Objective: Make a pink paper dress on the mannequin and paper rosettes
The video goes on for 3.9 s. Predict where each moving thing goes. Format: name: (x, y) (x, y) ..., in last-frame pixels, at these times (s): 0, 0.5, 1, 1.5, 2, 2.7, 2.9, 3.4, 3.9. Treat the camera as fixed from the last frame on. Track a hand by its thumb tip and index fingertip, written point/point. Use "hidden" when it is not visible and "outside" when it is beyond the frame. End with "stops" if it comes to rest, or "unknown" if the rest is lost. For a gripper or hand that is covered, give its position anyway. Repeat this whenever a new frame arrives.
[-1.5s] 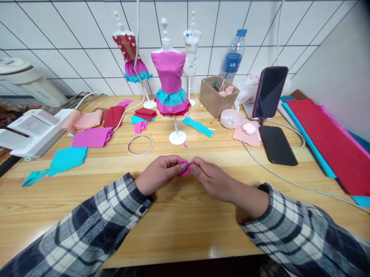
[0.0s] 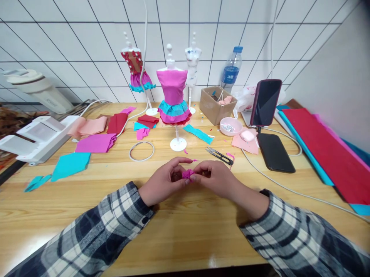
pink paper rosette: (187, 174) (188, 175) (190, 170) (192, 168) (189, 172) (192, 166) (191, 166) (188, 172) (191, 167)
left hand: (194, 180)/(193, 163) (193, 180)/(192, 163) (192, 171)/(189, 174) (181, 156)/(187, 182) (190, 170)/(186, 175) (192, 171)/(189, 171) (191, 168)/(188, 170) stops
right hand: (191, 177)/(190, 178) (191, 178)/(190, 180) (192, 171)/(191, 174) (203, 168)/(195, 166) (195, 165)/(191, 170) (191, 167)/(194, 169) (191, 167)/(193, 170) (189, 171)/(191, 176) (193, 164)/(196, 167)

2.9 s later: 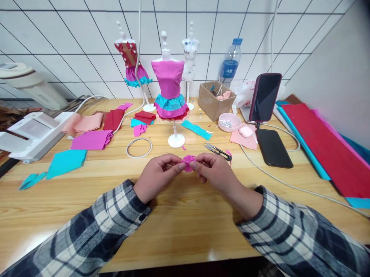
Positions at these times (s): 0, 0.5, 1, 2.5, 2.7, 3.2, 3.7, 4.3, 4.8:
pink paper rosette: (188, 162) (186, 168) (189, 163) (191, 174) (190, 174) (191, 174) (190, 174) (189, 162) (187, 168)
left hand: (189, 164)/(186, 166) (187, 163)/(185, 168) (187, 163)/(184, 166) (187, 173)/(186, 171) (187, 173)/(187, 173) (186, 173)/(187, 173) (186, 173)/(186, 174) (193, 167)/(191, 169) (188, 163)/(186, 168)
right hand: (189, 163)/(191, 167) (187, 167)/(189, 172) (191, 160)/(194, 163) (196, 167)/(195, 166) (195, 171)/(192, 173) (197, 170)/(197, 175) (193, 171)/(193, 174) (194, 163)/(193, 163) (192, 168)/(186, 164)

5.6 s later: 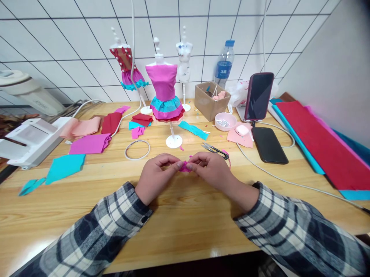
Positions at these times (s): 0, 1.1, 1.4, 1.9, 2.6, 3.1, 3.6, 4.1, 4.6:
pink paper rosette: (184, 167) (186, 165) (189, 166) (188, 167) (185, 173) (184, 165) (179, 161) (184, 166) (173, 158)
left hand: (185, 164)/(183, 166) (187, 166)/(181, 163) (192, 170)/(185, 162) (190, 169)/(184, 160) (188, 170)/(187, 165) (181, 161)/(182, 156) (182, 164)/(179, 158) (188, 169)/(186, 161) (176, 156)/(173, 150)
right hand: (186, 166)/(187, 167) (189, 161)/(187, 162) (190, 163)/(191, 165) (190, 161)/(190, 165) (185, 171)/(187, 165) (187, 170)/(190, 158) (189, 166)/(190, 153) (186, 169)/(187, 170) (219, 151)/(224, 151)

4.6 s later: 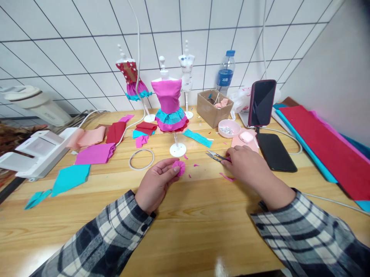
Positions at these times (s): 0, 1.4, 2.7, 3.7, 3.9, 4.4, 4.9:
pink paper rosette: (179, 168) (182, 170) (182, 172) (183, 173) (183, 173) (183, 173) (184, 176)
black thread snips: (219, 157) (190, 175) stops
left hand: (181, 167)/(178, 159) (184, 169)/(182, 166) (186, 171)/(182, 167) (187, 172)/(181, 160) (187, 172)/(181, 160) (187, 173)/(180, 159) (190, 177)/(182, 160)
right hand: (225, 159)/(229, 158) (188, 183)/(191, 188) (189, 183)/(195, 190) (190, 183)/(195, 189) (190, 183)/(194, 189) (189, 183)/(194, 191) (189, 183)/(191, 190)

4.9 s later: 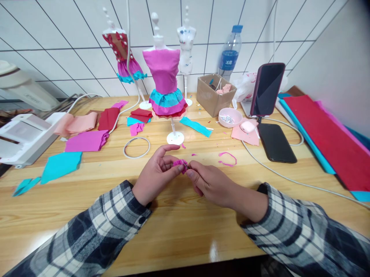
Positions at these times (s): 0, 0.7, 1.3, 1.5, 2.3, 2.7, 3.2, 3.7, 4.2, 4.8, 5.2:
pink paper rosette: (180, 165) (180, 165) (180, 167) (180, 168) (186, 175) (187, 170) (184, 171) (184, 170) (185, 173) (185, 173) (184, 168)
black thread snips: (187, 166) (187, 166) (187, 166) (186, 167) (221, 158) stops
left hand: (186, 166)/(179, 149) (184, 164)/(178, 147) (187, 167)/(181, 148) (187, 167)/(181, 148) (194, 180)/(185, 153) (194, 175)/(188, 154) (183, 177)/(183, 159) (179, 170)/(181, 170) (180, 171)/(181, 172) (181, 169)/(183, 171) (180, 166)/(182, 167)
right hand: (186, 172)/(188, 179) (186, 173)/(184, 176) (185, 173)/(186, 177) (186, 173)/(184, 176) (187, 177)/(188, 173) (189, 166)/(192, 167) (195, 171)/(193, 163) (188, 168)/(188, 172) (190, 171)/(189, 173) (186, 171)/(189, 173) (190, 162)/(187, 159)

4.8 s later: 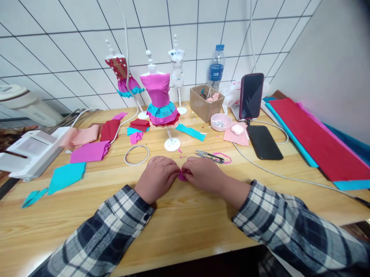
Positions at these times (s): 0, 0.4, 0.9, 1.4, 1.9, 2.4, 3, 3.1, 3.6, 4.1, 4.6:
pink paper rosette: (182, 176) (181, 171) (180, 169) (174, 165) (175, 166) (176, 170) (175, 167) (175, 168) (174, 165) (178, 168) (178, 167)
left hand: (178, 172)/(181, 174) (177, 170)/(179, 170) (178, 168)/(179, 164) (177, 167)/(177, 169) (179, 168)/(179, 169) (177, 166)/(175, 168) (179, 167)/(178, 167) (180, 167)/(178, 168) (183, 171)/(181, 170) stops
right hand: (183, 174)/(186, 176) (187, 165)/(183, 162) (184, 170)/(180, 168) (177, 166)/(179, 166) (180, 167)/(180, 165) (180, 168)/(182, 171) (179, 168)/(179, 165) (179, 168)/(180, 167) (180, 168)/(181, 167) (181, 166)/(181, 166) (183, 169)/(183, 170)

